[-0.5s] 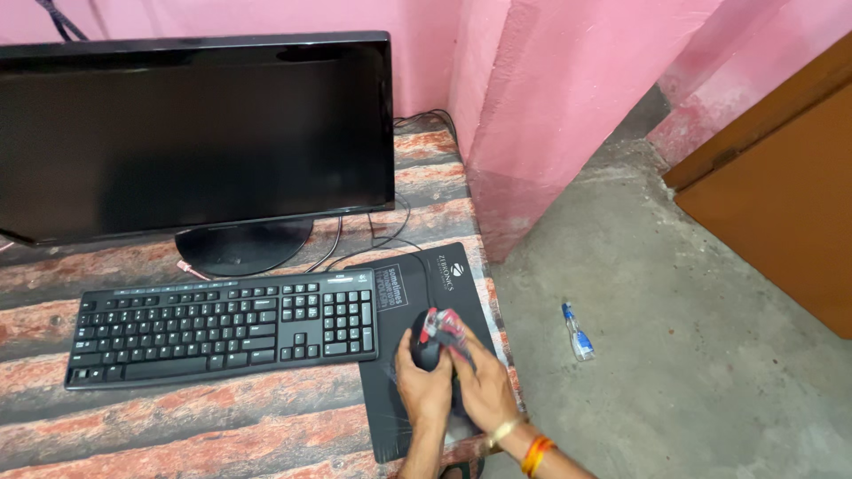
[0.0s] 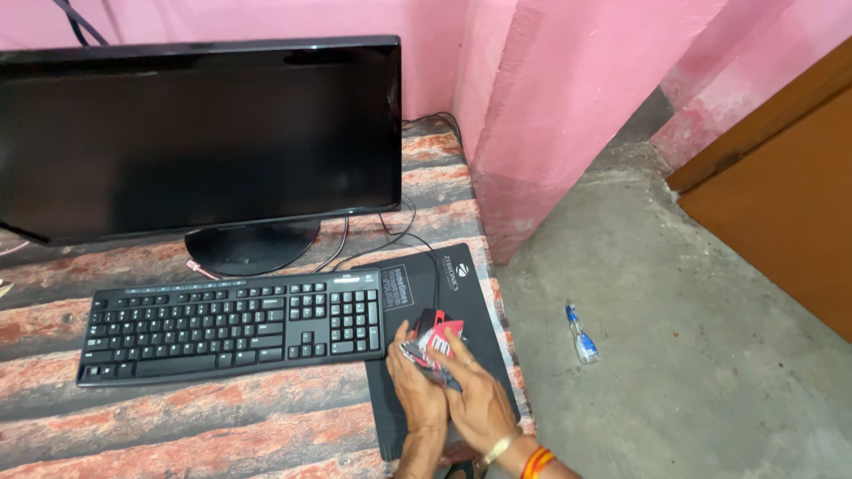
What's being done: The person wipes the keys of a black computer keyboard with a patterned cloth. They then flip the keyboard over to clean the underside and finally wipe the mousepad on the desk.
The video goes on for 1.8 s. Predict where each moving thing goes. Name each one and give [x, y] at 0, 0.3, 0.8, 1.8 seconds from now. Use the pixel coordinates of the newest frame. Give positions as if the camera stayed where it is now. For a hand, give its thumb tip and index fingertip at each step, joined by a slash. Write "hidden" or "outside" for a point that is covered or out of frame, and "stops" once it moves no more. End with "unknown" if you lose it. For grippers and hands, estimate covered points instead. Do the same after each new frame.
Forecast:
black and red computer mouse: [429, 327] [435, 345] [433, 337] [423, 330]
patterned cloth: [434, 349] [440, 313] [461, 302] [468, 363]
left hand: [433, 350]/[404, 323] [450, 359]/[419, 323] [446, 341]/[415, 333] [444, 339]/[407, 327]
right hand: [454, 387]/[434, 351] [453, 340]/[446, 310] [464, 316]/[454, 319] [467, 349]/[475, 344]

